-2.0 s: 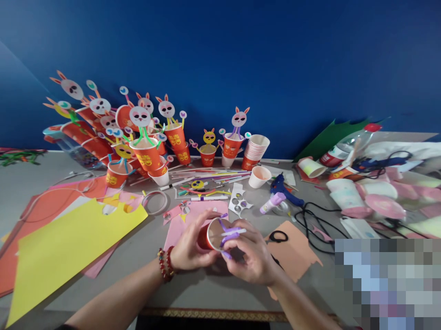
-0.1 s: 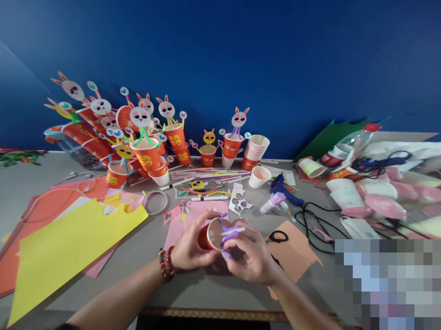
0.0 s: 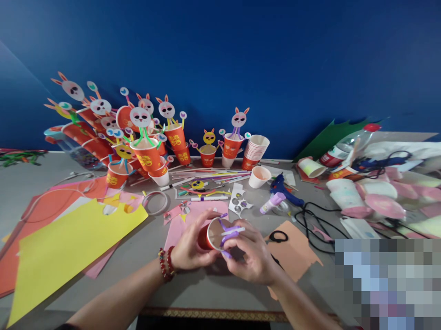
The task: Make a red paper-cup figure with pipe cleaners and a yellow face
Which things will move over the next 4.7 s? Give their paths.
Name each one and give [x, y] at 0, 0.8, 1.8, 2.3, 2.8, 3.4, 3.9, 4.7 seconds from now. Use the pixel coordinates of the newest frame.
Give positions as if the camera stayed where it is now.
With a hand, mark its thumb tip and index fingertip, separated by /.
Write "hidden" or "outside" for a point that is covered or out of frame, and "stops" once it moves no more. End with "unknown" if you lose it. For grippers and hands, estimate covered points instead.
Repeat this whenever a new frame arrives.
red paper cup with purple stems: [212, 236] [212, 235] [212, 235] [212, 235] [212, 235] [213, 234] [212, 232] [210, 224]
left hand: [222, 256]/[214, 212] [221, 256]/[214, 212] [221, 256]/[213, 212] [221, 255]/[214, 212] [221, 255]/[214, 212] [221, 256]/[215, 212] [220, 253]/[215, 211] [214, 245]/[205, 201]
right hand: [227, 250]/[226, 253] [227, 250]/[226, 253] [227, 250]/[226, 253] [226, 250]/[227, 253] [226, 250]/[226, 252] [227, 249]/[226, 251] [225, 247]/[223, 247] [229, 242]/[226, 231]

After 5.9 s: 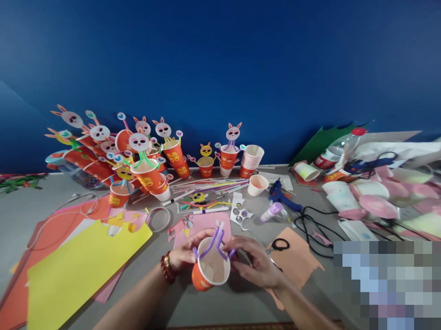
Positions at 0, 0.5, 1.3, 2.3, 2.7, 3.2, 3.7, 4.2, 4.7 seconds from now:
red paper cup with purple stems: [210, 266] [215, 255] [222, 243] [228, 240] [226, 240] [228, 239] [227, 238] [225, 248] [227, 263]
left hand: [194, 264]/[218, 235] [203, 253]/[216, 233] [221, 262]/[215, 221] [73, 241]/[88, 249] [194, 270]/[201, 274] [163, 231]/[164, 247] [170, 233]/[181, 225] [229, 268]/[221, 221] [225, 285]/[231, 238]
right hand: [233, 261]/[224, 252] [228, 280]/[224, 234] [233, 252]/[232, 216] [240, 245]/[240, 214] [238, 245]/[237, 215] [238, 246]/[239, 214] [234, 247]/[238, 213] [224, 264]/[235, 215] [240, 243]/[234, 236]

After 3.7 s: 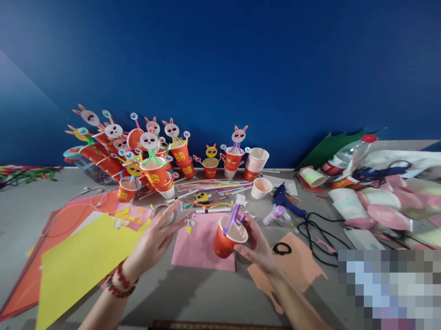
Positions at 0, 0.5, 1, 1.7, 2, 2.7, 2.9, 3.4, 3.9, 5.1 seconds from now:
red paper cup with purple stems: [228, 237] [228, 249] [232, 262] [228, 268] [228, 268] [228, 270] [228, 271] [228, 271] [219, 258] [160, 212]
left hand: [173, 229]/[184, 221] [229, 267]/[223, 220] [224, 282]/[233, 237] [221, 291]/[230, 243] [221, 292]/[230, 242] [220, 294]/[229, 243] [220, 296]/[229, 243] [221, 296]/[231, 243] [217, 270]/[217, 225] [163, 216]/[157, 200]
right hand: [235, 247]/[240, 214] [225, 262]/[237, 215] [241, 241]/[235, 235] [230, 245]/[232, 249] [230, 247]/[231, 250] [233, 241]/[232, 248] [234, 243]/[233, 250] [234, 247]/[233, 244] [250, 233]/[243, 225] [252, 242]/[246, 240]

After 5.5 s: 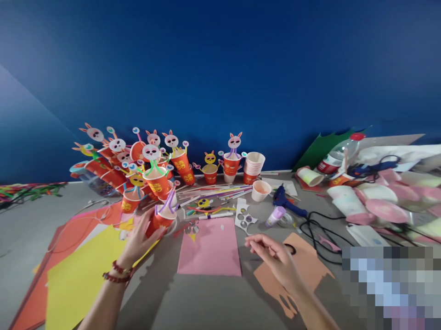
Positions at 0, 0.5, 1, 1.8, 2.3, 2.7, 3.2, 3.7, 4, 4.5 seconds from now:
yellow paper bunny face: [205, 204] [205, 204] [205, 204] [222, 227] [226, 250] [223, 265] [220, 261] [219, 247] [218, 247] [214, 245]
left hand: [162, 225]/[158, 207] [161, 226]/[160, 209] [183, 225]/[190, 215] [211, 233]/[218, 234] [217, 260]/[216, 247] [214, 267]/[219, 267] [212, 265]/[216, 264] [218, 254]/[216, 258] [217, 251]/[214, 258] [213, 248]/[209, 257]
right hand: [252, 242]/[247, 243] [252, 242]/[246, 244] [252, 247]/[251, 255] [247, 245]/[242, 249] [233, 251]/[235, 260] [233, 264]/[229, 267] [231, 261]/[227, 264] [227, 251]/[233, 262] [227, 251]/[235, 265] [233, 248]/[238, 260]

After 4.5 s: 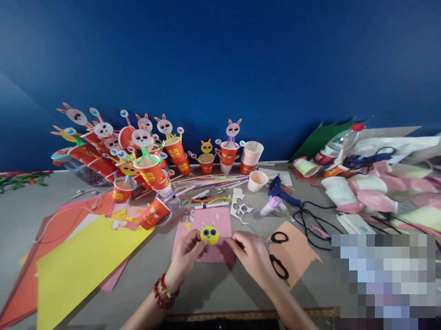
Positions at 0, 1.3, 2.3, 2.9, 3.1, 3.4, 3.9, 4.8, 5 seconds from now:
yellow paper bunny face: [209, 235] [210, 237] [212, 247] [193, 219] [214, 231] [219, 231] stops
purple and white glue stick: [270, 206] [270, 206] [231, 241] [248, 235] [254, 233] [261, 244] [242, 249] [243, 245] [237, 250]
left hand: [208, 238]/[204, 246] [205, 235]/[216, 226] [204, 245]/[218, 249] [185, 217]/[189, 232] [210, 229]/[211, 247] [217, 233]/[218, 249] [221, 240]/[223, 253] [217, 241]/[221, 256] [219, 242]/[224, 253]
right hand: [228, 237]/[233, 248] [263, 228]/[266, 222] [230, 244]/[227, 248] unknown

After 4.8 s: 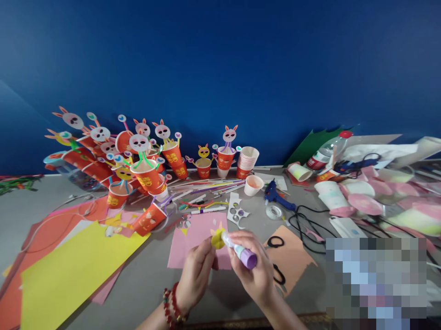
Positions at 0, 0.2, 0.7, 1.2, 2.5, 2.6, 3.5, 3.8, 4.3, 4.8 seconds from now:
yellow paper bunny face: [218, 239] [219, 237] [219, 239] [218, 237] [213, 233] [208, 227] [190, 220] [192, 223] [192, 228] [208, 231]
purple and white glue stick: [240, 250] [234, 256] [239, 249] [240, 244] [254, 234] [268, 235] [223, 256] [222, 258] [246, 232] [262, 207]
left hand: [214, 247]/[218, 262] [216, 248]/[221, 259] [215, 247]/[219, 263] [215, 245]/[219, 262] [211, 239]/[218, 245] [206, 233]/[216, 236] [193, 226]/[194, 233] [195, 228]/[197, 240] [192, 240]/[195, 236] [206, 238]/[212, 240]
right hand: [233, 250]/[230, 244] [230, 253]/[227, 247] [231, 249]/[230, 244] [231, 247]/[229, 244] [244, 233]/[245, 228] [260, 233]/[263, 230] [227, 259]/[227, 255] [227, 262]/[224, 254] [244, 237]/[242, 234] [257, 211]/[262, 214]

